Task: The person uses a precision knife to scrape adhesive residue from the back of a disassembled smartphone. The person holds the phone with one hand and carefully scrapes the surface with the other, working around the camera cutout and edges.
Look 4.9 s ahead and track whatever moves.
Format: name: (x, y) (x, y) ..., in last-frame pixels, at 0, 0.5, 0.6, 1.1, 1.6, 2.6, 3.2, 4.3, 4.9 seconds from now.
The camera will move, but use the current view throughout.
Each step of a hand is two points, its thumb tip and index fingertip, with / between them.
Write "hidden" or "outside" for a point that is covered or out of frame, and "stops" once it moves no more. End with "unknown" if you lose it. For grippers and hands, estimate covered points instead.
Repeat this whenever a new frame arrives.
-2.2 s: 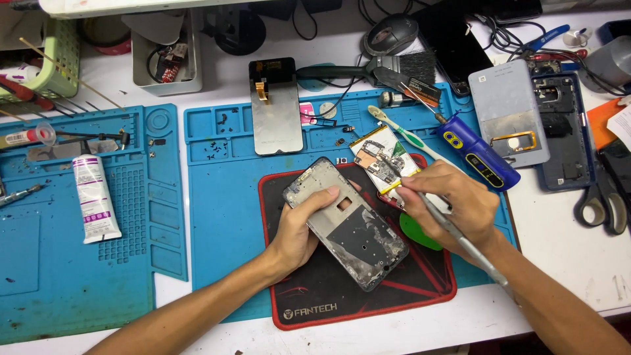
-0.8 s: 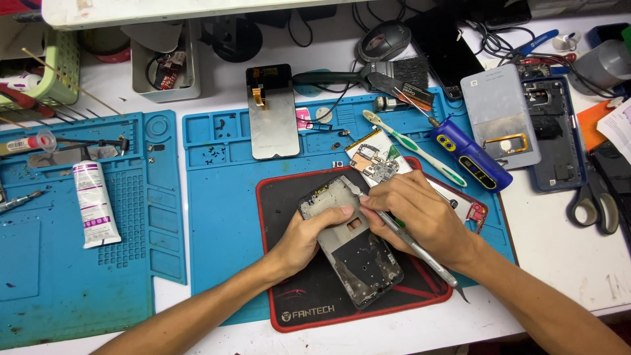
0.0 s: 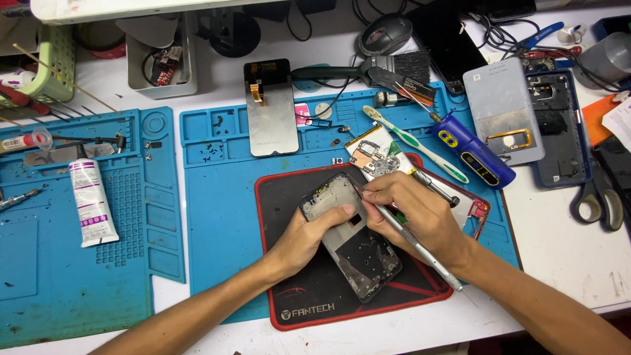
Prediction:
disassembled smartphone frame: (350, 237) (344, 246) (341, 248) (346, 237) (346, 236) (344, 234) (344, 239) (346, 241) (344, 235)
left hand: (352, 207)/(359, 216) (356, 212)/(355, 209) (366, 210)/(363, 209) (349, 205)/(351, 211) (355, 204)/(356, 219) (350, 204)/(352, 214) (352, 204)/(349, 222) (355, 207)/(352, 225) (349, 202)/(348, 214)
right hand: (364, 199)/(371, 204) (369, 202)/(372, 207) (372, 203)/(375, 206) (365, 209)/(371, 208) (365, 206)/(370, 208) (368, 211)/(375, 219) (363, 207)/(373, 216) (367, 200)/(373, 211) (370, 211)/(374, 219)

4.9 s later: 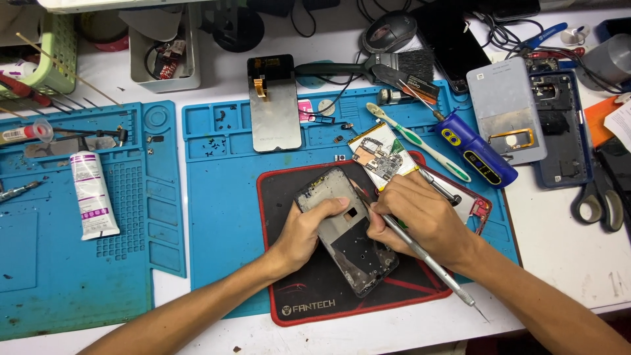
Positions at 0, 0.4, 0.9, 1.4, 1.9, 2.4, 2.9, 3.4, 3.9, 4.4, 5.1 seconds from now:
disassembled smartphone frame: (346, 232) (349, 233) (348, 230) (347, 225) (349, 235) (347, 246) (348, 238) (350, 238) (349, 239) (335, 253) (335, 256)
silver precision knife: (417, 249) (420, 248) (421, 242) (420, 246) (415, 241) (427, 239) (426, 243) (418, 241) (413, 237) (435, 231) (450, 233)
left hand: (352, 199)/(351, 211) (354, 198)/(359, 208) (351, 195)/(355, 197) (353, 185)/(358, 187) (357, 200)/(359, 208) (367, 209)/(366, 209) (355, 204)/(354, 201) (358, 204)/(357, 211) (356, 205)/(356, 207) (364, 219)/(361, 208) (364, 228)/(371, 221)
right hand: (373, 208)/(377, 216) (371, 204)/(376, 212) (372, 200)/(378, 208) (375, 207)/(379, 215) (373, 199)/(376, 207) (374, 202)/(380, 210) (370, 209)/(373, 214) (370, 202)/(377, 208) (369, 199)/(373, 206) (380, 205)/(383, 214) (384, 206)/(391, 216)

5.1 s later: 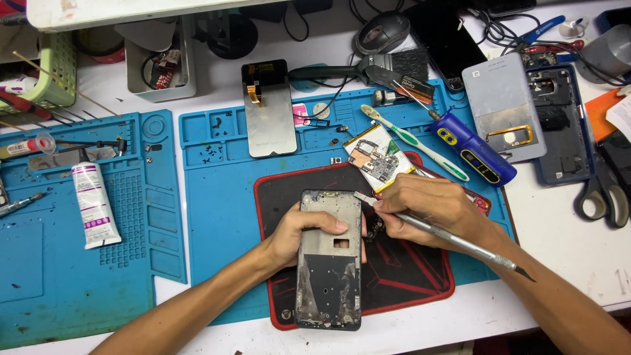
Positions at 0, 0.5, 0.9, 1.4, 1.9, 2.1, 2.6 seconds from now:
silver precision knife: (444, 235) (448, 231) (459, 220) (459, 199) (458, 204) (431, 211) (460, 206)
left hand: (358, 231)/(366, 224) (359, 230)/(364, 228) (355, 230)/(362, 223) (351, 226)/(358, 214) (355, 229)/(362, 215) (361, 247)/(366, 229) (357, 231)/(361, 218)
right hand: (378, 208)/(384, 219) (378, 210)/(382, 219) (389, 195)/(393, 189) (383, 194)/(390, 185) (382, 194)/(387, 192) (364, 204)/(369, 200) (386, 201)/(393, 197)

